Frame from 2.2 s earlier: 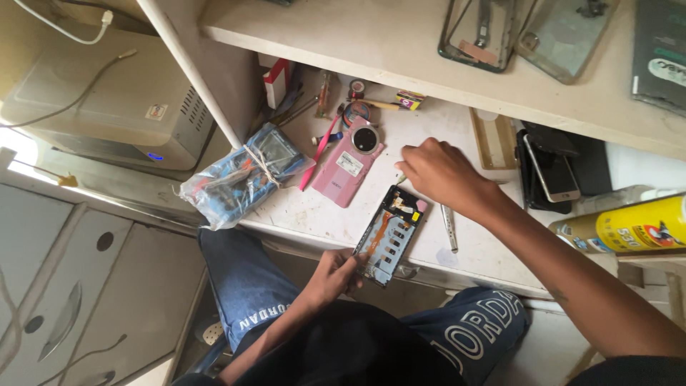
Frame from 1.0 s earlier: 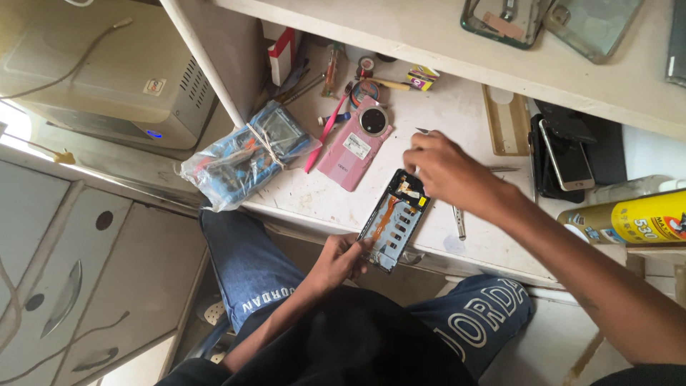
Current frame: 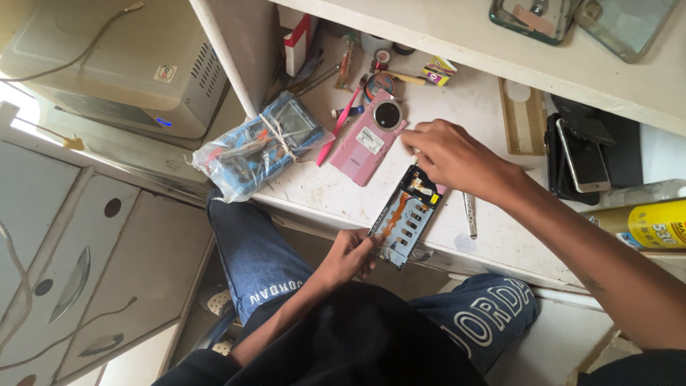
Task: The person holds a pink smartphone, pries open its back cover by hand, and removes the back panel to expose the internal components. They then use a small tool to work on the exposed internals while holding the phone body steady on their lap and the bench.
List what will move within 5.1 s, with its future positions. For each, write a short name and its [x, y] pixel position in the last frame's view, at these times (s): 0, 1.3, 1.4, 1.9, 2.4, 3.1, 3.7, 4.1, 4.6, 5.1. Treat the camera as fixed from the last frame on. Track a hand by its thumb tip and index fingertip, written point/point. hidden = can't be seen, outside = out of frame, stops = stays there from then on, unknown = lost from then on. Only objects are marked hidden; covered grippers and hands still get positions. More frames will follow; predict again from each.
right hand: [421, 155]/[419, 154] [420, 149]/[420, 140] [419, 146]/[424, 148] [425, 151]/[429, 146] [418, 149]/[429, 151] [430, 157]/[425, 154] [422, 172]/[425, 167] [423, 172]/[425, 167] [408, 161]/[420, 163] [425, 178]/[421, 177]

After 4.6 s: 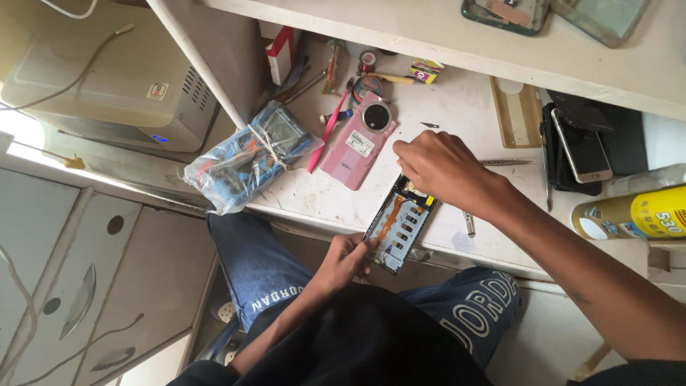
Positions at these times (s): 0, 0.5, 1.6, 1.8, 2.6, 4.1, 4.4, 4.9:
right hand: [400, 162]/[412, 163] [417, 179]/[413, 177] [410, 168]/[414, 159] [408, 161]/[413, 154] [402, 163]/[408, 163] [404, 160]/[386, 150] [403, 160]/[406, 159] [402, 158]/[403, 155]

